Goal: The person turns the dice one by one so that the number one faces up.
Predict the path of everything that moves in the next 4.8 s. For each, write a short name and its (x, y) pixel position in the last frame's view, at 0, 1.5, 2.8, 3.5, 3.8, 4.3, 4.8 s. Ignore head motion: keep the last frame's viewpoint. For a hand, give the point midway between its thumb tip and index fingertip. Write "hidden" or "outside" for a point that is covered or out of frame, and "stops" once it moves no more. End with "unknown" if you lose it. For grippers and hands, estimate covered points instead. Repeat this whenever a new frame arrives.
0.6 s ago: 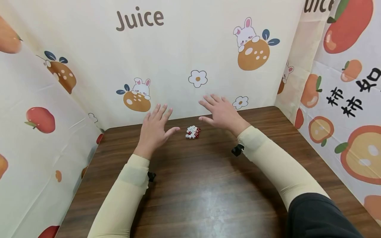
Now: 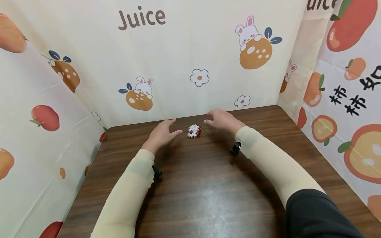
left hand: (179, 125) (189, 136) (189, 139) stops
right hand: (206, 118) (200, 129) (201, 130) (200, 129) (201, 131) stops

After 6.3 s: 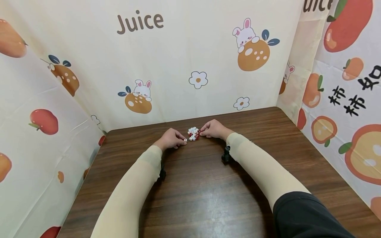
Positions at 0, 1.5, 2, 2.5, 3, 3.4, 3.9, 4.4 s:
small white die: (185, 140) (174, 151) stops
left hand: (186, 143) (174, 155) stops

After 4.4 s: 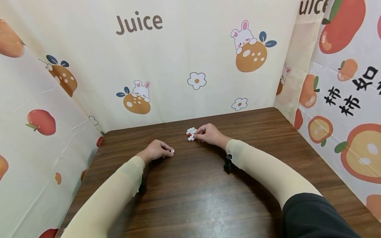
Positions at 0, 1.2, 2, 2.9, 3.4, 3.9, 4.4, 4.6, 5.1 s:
small white die: hidden (192, 140) (191, 141) (179, 149) stops
right hand: (195, 137) (192, 143) (191, 144) (178, 153) (177, 154) (177, 154) (180, 148) (186, 143) (187, 141)

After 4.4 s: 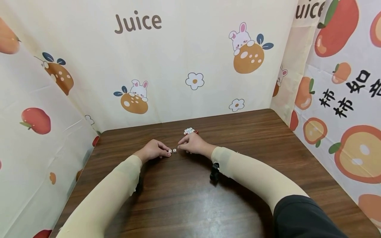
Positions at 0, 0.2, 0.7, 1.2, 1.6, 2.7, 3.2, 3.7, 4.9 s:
small white die: hidden hidden (185, 139) (185, 139) (184, 140) (182, 144) (180, 148) stops
right hand: (178, 148) (183, 143) (185, 141) (184, 142) (184, 142) (181, 148) (180, 152) stops

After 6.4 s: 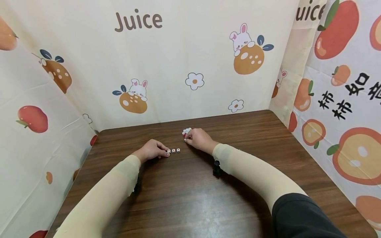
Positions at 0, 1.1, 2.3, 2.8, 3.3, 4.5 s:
small white die: (186, 137) (185, 142) (184, 147) stops
right hand: (185, 141) (185, 144) (183, 150) (183, 153) (182, 151) (192, 142)

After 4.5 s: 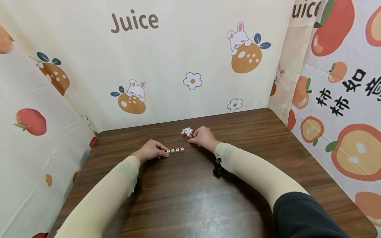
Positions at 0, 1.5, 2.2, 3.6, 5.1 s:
red translucent die: (190, 138) (191, 137) (190, 143) (187, 149) (187, 148)
right hand: (191, 142) (191, 141) (190, 146) (187, 151) (191, 142)

